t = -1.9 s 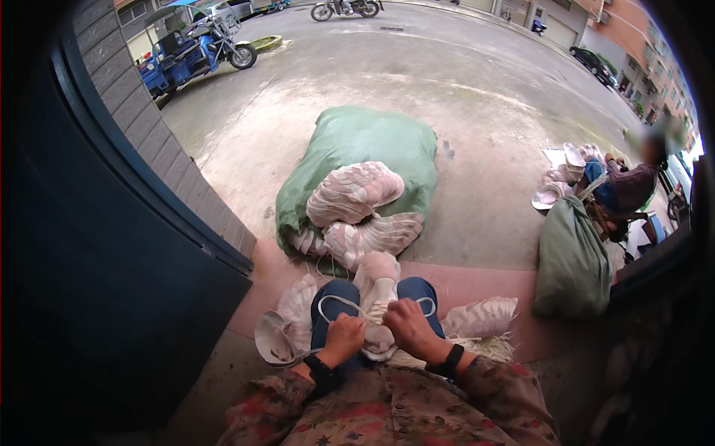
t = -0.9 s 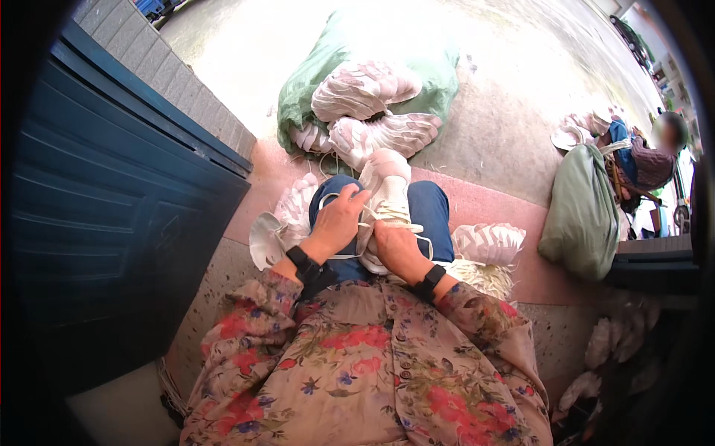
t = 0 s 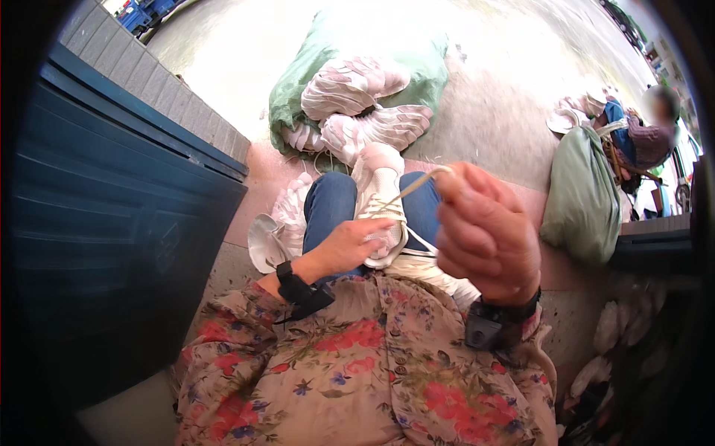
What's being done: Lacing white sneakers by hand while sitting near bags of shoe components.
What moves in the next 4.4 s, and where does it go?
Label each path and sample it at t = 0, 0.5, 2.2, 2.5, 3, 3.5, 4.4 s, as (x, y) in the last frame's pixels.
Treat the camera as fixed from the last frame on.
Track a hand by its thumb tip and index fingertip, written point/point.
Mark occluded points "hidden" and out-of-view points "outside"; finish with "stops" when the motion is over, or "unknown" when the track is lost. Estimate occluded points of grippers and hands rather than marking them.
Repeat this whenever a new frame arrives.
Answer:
cream shoelace: (393, 203) (394, 207) (377, 215) (378, 214) (382, 215) stops
left hand: (383, 242)/(391, 227) (328, 184)/(333, 197) (345, 226)/(343, 225) (353, 228)/(349, 229) (364, 236)/(355, 239) (367, 240)/(365, 238) (263, 234)/(259, 228)
right hand: (468, 175)/(457, 193) (529, 151)/(517, 151) (412, 236)/(410, 235) (411, 229)/(415, 227) (404, 238)/(414, 239) (408, 241)/(405, 236) (421, 255)/(424, 249)

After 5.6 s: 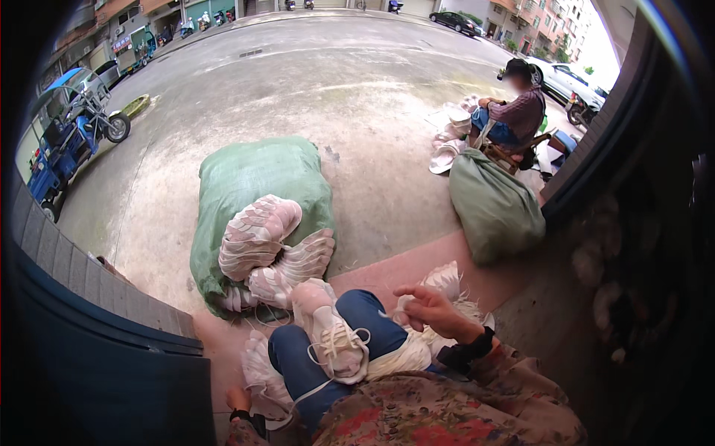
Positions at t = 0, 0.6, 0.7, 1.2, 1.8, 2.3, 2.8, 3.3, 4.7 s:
white and pink sneaker upper: (266, 401) (257, 393) (281, 384) (297, 368) (312, 373) (335, 342) (335, 340) (333, 348) (340, 352)
white and pink sneaker upper: hidden hidden hidden hidden (269, 390) (254, 354) (254, 398) (262, 401) (262, 401)
cream shoelace: hidden hidden hidden hidden hidden hidden (387, 331) (379, 363) (395, 346)
left hand: (249, 394)/(241, 391) (218, 385)/(213, 393) (249, 385)/(242, 391) (247, 394)/(246, 392) (267, 391)/(265, 396) (297, 370)/(292, 373) (345, 372)/(340, 360) (334, 379)/(324, 368) (329, 362)/(316, 354)
right hand: (406, 304)/(392, 295) (272, 432)/(264, 409) (261, 426)/(258, 410) (321, 376)/(317, 374) (361, 356)/(371, 364) (376, 289)/(371, 295) (391, 284)/(384, 289) (367, 343)/(359, 359) (360, 352)/(359, 335)

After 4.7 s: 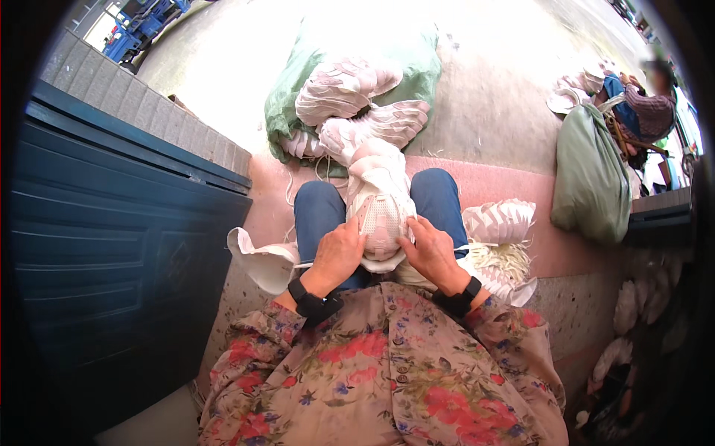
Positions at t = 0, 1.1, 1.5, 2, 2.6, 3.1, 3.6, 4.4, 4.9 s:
white and pink sneaker upper: (381, 229) (391, 241) (385, 230) stops
cream shoelace: (441, 252) (412, 225) (423, 220) (394, 205) (391, 204) (385, 201) stops
left hand: (365, 237)/(355, 222) (410, 223)/(402, 225) (385, 208)/(379, 205) (389, 209)/(383, 206) (388, 207)/(383, 207) (383, 215)/(377, 202) (373, 211)/(380, 201) (370, 205)/(370, 201) (377, 212)/(376, 202)
right hand: (403, 240)/(410, 221) (413, 213)/(405, 217) (434, 187)/(425, 187) (406, 205)/(406, 203) (406, 207)/(407, 207) (399, 202)/(396, 200) (395, 207)/(395, 195) (400, 206)/(403, 191) (395, 203)/(390, 191)

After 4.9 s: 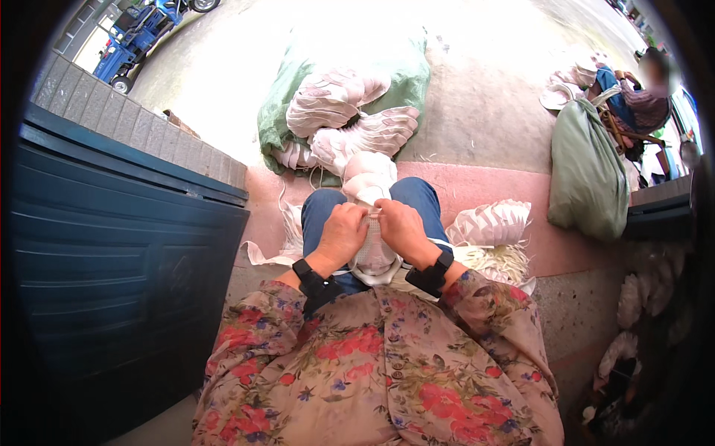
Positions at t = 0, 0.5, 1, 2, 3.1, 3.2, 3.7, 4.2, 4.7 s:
cream shoelace: (374, 212) (380, 208) (370, 209) (376, 214) (378, 213) (378, 214) (385, 214) (371, 217) (355, 216)
left hand: (365, 222)/(364, 213) (374, 219)/(375, 213) (338, 206)/(338, 201) (244, 190)/(246, 186) (375, 217)/(377, 216) (366, 216)/(368, 213) (385, 227)/(377, 225) (368, 238)/(360, 240) (346, 230)/(350, 223)
right hand: (382, 213)/(378, 202) (383, 215)/(384, 199) (389, 230)/(394, 204) (578, 191)/(573, 182) (395, 215)/(392, 215) (392, 217)/(395, 217) (394, 226)/(395, 223) (385, 237)/(381, 230) (364, 220)/(370, 211)

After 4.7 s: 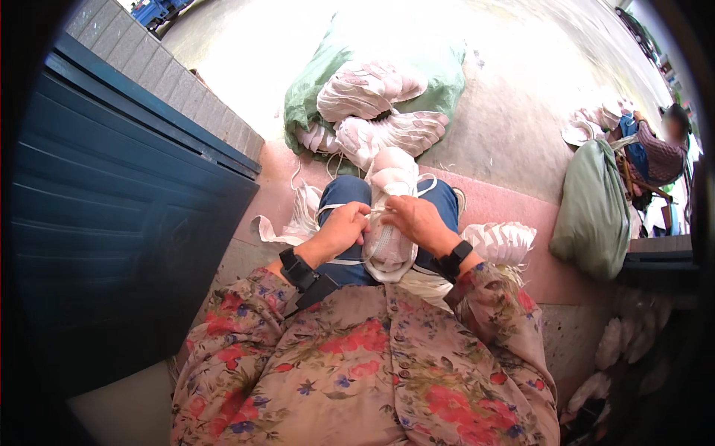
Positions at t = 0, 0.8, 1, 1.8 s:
cream shoelace: (378, 209) (386, 197) (392, 199) (392, 206)
left hand: (367, 220)/(371, 215) (378, 206)/(375, 204) (382, 209)/(380, 208) (384, 226)/(378, 217)
right hand: (387, 214)/(394, 206) (395, 208)/(400, 204) (400, 207)/(404, 204) (387, 233)/(389, 236)

